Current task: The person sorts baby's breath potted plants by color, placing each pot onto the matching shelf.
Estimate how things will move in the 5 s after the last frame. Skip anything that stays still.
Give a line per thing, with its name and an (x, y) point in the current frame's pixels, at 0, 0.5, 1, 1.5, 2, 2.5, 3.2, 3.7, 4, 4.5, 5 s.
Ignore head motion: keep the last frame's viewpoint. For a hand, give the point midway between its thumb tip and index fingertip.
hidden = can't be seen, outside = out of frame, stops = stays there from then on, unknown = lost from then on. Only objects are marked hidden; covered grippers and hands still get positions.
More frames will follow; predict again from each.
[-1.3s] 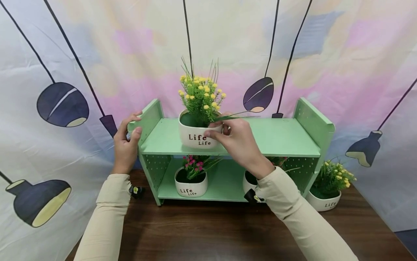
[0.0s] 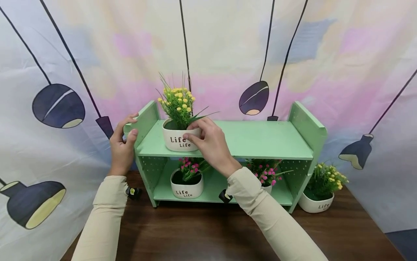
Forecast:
right hand: (180, 134) (180, 134) (179, 134) (187, 130) (187, 132) (187, 133) (187, 132) (191, 131) (199, 137) (239, 146) (292, 159)

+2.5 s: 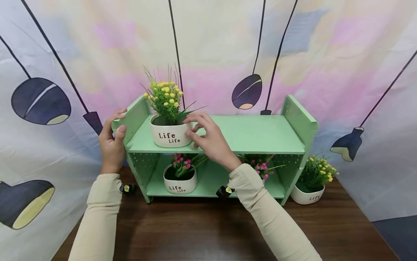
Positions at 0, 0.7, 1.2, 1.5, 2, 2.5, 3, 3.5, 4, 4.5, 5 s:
right hand: (178, 128) (178, 127) (182, 126) (190, 133) (231, 141) (283, 153) (316, 173) (308, 189) (305, 196) (308, 195) (310, 195)

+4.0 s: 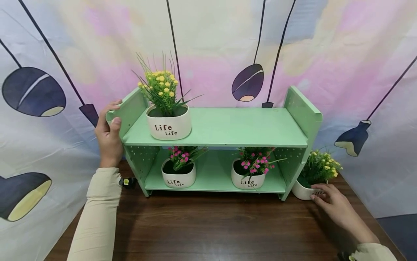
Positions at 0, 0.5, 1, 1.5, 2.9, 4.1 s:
yellow baby's breath in white pot: (313, 178) (312, 177) (312, 177) (313, 177) (313, 184) (326, 179)
right hand: (307, 191) (310, 190) (312, 190) (311, 191) (317, 199) (331, 196)

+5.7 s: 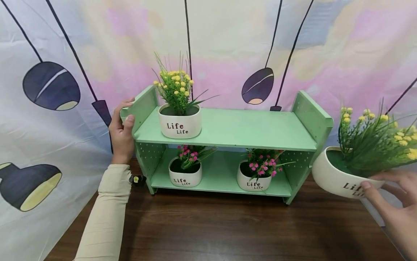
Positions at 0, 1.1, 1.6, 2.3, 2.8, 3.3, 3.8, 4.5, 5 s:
yellow baby's breath in white pot: (358, 160) (340, 132) (323, 122) (292, 117) (274, 113) stops
right hand: (363, 181) (347, 152) (327, 141) (296, 133) (275, 127) (269, 125) stops

